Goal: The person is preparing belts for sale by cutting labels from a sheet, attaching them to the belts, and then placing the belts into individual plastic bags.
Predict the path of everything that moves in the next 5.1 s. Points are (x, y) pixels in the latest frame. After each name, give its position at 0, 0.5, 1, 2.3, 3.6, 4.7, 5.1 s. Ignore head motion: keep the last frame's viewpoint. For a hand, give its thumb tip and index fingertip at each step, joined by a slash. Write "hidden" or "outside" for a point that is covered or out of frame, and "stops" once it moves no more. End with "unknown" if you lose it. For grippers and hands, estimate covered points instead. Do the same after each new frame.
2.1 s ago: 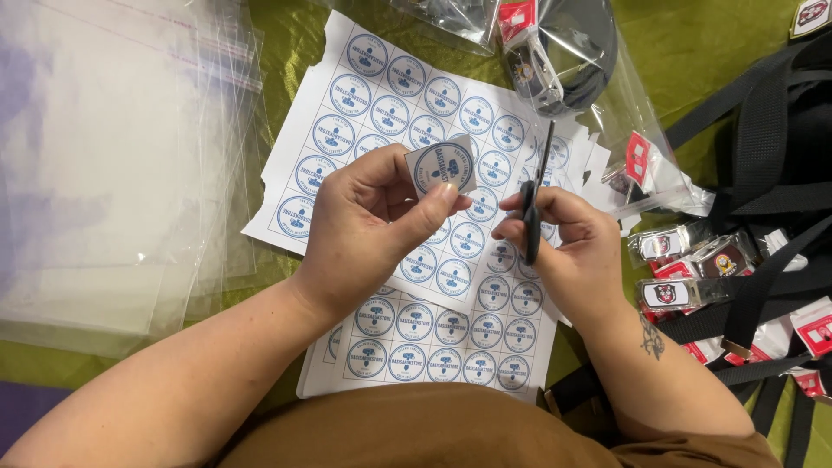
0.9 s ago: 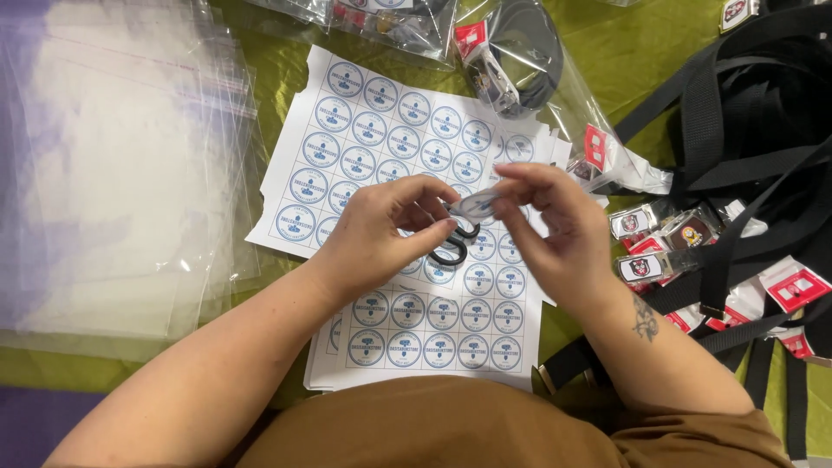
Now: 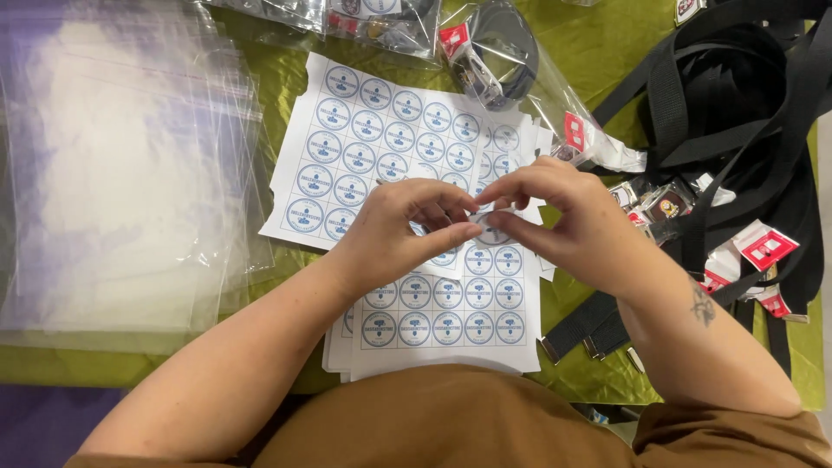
cut-out label with round blue logo: (485, 214) (510, 185) (597, 167) (795, 92) (509, 191) (481, 134) (469, 152)
coiled black belt in clear plastic bag: (494, 56) (494, 56) (494, 56) (389, 105) (457, 161) (466, 129) (469, 143)
left hand: (479, 235)/(478, 211) (465, 204)/(466, 199) (450, 189)/(455, 186) (277, 93)/(381, 69) (387, 147)/(450, 141) (379, 168)/(453, 132) (417, 175)/(458, 155)
right hand: (490, 221)/(479, 204) (506, 190)/(507, 188) (596, 174)/(599, 178) (782, 101)/(795, 61) (524, 203)/(520, 196) (509, 149)/(480, 138) (499, 168)/(470, 157)

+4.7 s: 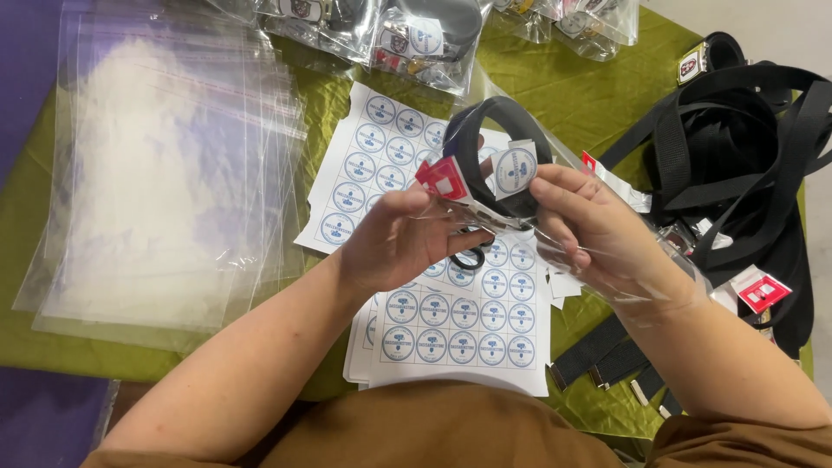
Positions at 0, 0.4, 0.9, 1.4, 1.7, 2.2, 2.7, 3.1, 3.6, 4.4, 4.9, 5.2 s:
cut-out label with round blue logo: (515, 169) (503, 184) (496, 195) (490, 195) (485, 194) (477, 194) (470, 181) (475, 182) (469, 185) (457, 187) (455, 197) (451, 194)
coiled black belt in clear plastic bag: (494, 162) (497, 176) (501, 180) (499, 182) (497, 183) (495, 186) (491, 183) (492, 184) (491, 188) stops
left hand: (426, 193)/(490, 165) (455, 201)/(491, 186) (468, 199)/(479, 155) (486, 220)/(473, 150) (494, 226)/(480, 168) (491, 213)/(471, 154) (483, 197)/(468, 149) (486, 199)/(468, 147) (487, 205)/(471, 159) (493, 210)/(466, 166) (495, 234)/(468, 177) (496, 236)/(472, 180)
right hand: (539, 184)/(513, 172) (530, 201)/(505, 188) (523, 215)/(498, 205) (510, 224)/(501, 218) (507, 223)/(498, 209) (498, 206)/(489, 215) (506, 228)/(495, 191) (507, 234)/(499, 185) (504, 242)/(502, 187) (501, 243)/(489, 188) (509, 243)/(483, 196) (513, 241)/(487, 188)

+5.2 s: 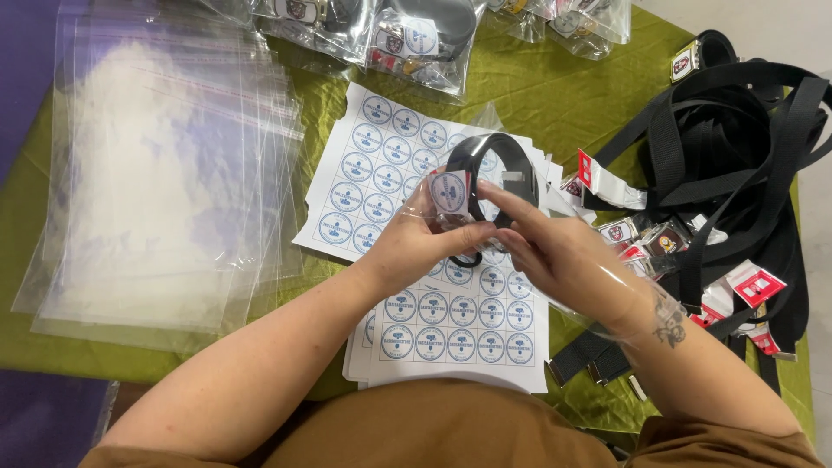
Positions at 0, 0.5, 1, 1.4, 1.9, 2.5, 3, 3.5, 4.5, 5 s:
cut-out label with round blue logo: (449, 192) (362, 136) (442, 188) hidden hidden hidden hidden hidden hidden hidden
coiled black belt in clear plastic bag: (487, 190) (423, 111) (479, 151) (484, 197) (464, 209) (468, 187) (499, 155) (563, 110) (483, 133) (487, 133)
left hand: (494, 233)/(469, 178) (361, 136)/(408, 104) (448, 190)/(456, 147) (429, 148)/(425, 131) (445, 161)/(451, 156) (425, 134)/(435, 142) (453, 106)/(457, 115) (542, 61)/(530, 73) (449, 93)/(449, 92) (452, 96)/(447, 92)
right hand: (510, 238)/(484, 186) (653, 187)/(699, 140) (515, 196)/(499, 194) (534, 203)/(526, 179) (518, 203)/(515, 178) (543, 183)/(532, 189) (582, 150)/(569, 156) (650, 102)/(639, 108) (543, 136)/(549, 119) (555, 128)/(566, 126)

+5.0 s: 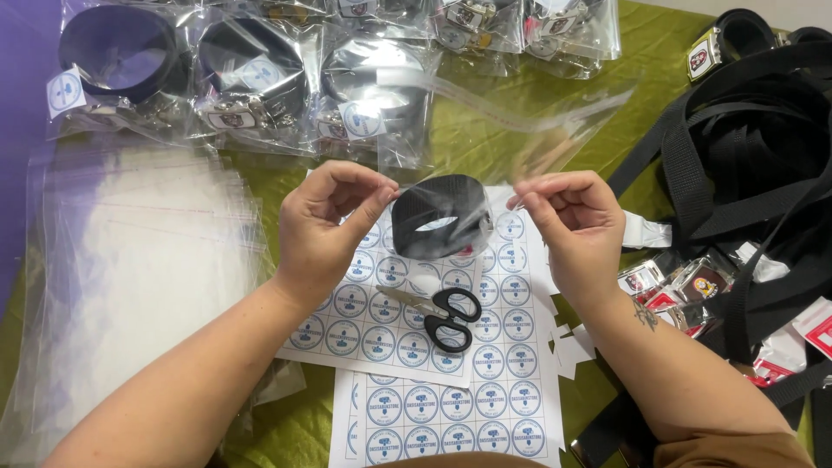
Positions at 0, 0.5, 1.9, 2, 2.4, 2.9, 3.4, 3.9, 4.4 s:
cut-out label with round blue logo: hidden hidden hidden hidden hidden hidden (446, 335) (430, 296) (426, 300)
coiled black belt in clear plastic bag: (441, 218) (438, 216) (451, 207) (452, 198) (471, 215) (458, 277) (443, 256) (458, 253) (455, 256)
left hand: (389, 192)/(383, 188) (382, 186)/(382, 182) (376, 179)/(384, 178) (374, 177)/(381, 179) (385, 147)/(386, 152) (402, 243)/(435, 237) (367, 279)/(414, 269) (403, 273)/(423, 265) (390, 264)/(412, 254)
right hand: (524, 194)/(537, 190) (528, 193)/(540, 202) (546, 187)/(545, 184) (553, 190)/(552, 190) (593, 164)/(600, 165) (558, 241)/(557, 237) (547, 275)/(539, 280) (504, 276)/(502, 251) (505, 274)/(505, 245)

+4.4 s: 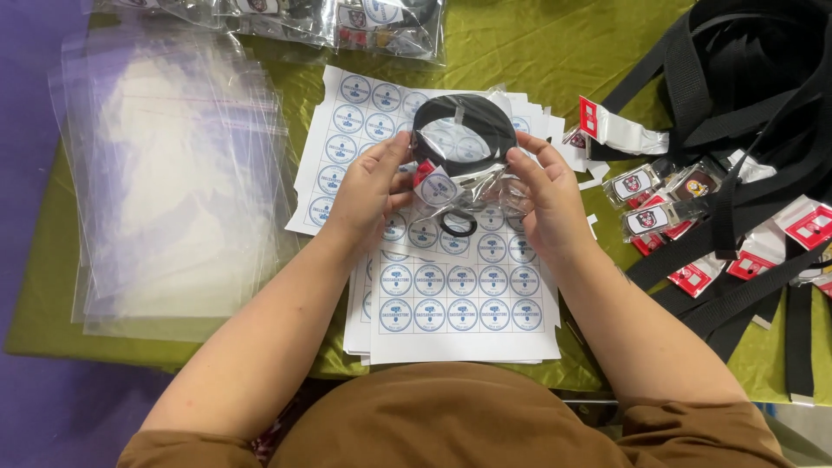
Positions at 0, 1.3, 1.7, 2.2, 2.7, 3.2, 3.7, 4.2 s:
cut-out label with round blue logo: (437, 189) (476, 144) (464, 43) (452, 37) (457, 42) (451, 38) stops
coiled black belt in clear plastic bag: (465, 143) (515, 97) outside (478, 5) (481, 9) (470, 5) stops
left hand: (407, 133)/(425, 140) (401, 135)/(404, 126) (409, 151)/(411, 133) (407, 150)/(412, 132) (415, 157)/(422, 140) stops
right hand: (512, 153)/(512, 137) (554, 120)/(546, 121) (542, 8)/(539, 9) (516, 17)/(526, 20) (519, 13)/(530, 21) outside (449, 7)/outside outside

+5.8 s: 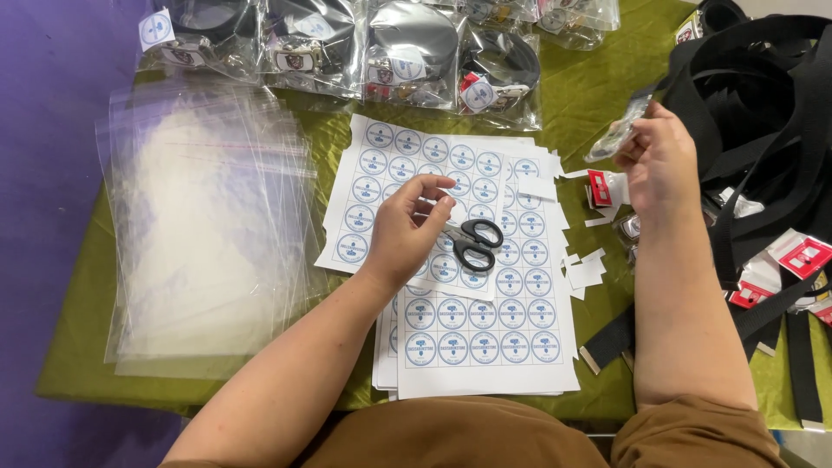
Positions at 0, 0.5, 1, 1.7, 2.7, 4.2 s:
black belt with silver crest buckle: (616, 137) (580, 182) stops
black belt with silver shield-logo buckle: (653, 253) (653, 253) (642, 257) (556, 224) (524, 178) (497, 211)
left hand: (449, 202)/(455, 191) (450, 204)/(457, 194) (450, 207)/(457, 195) (497, 264)/(495, 219) (460, 209)/(458, 173) (448, 202)/(442, 196)
right hand: (634, 128)/(637, 113) (687, 113)/(700, 102) (808, 132)/(783, 157) (802, 117)/(785, 98) (521, 199)/(515, 200) (500, 230)/(493, 228)

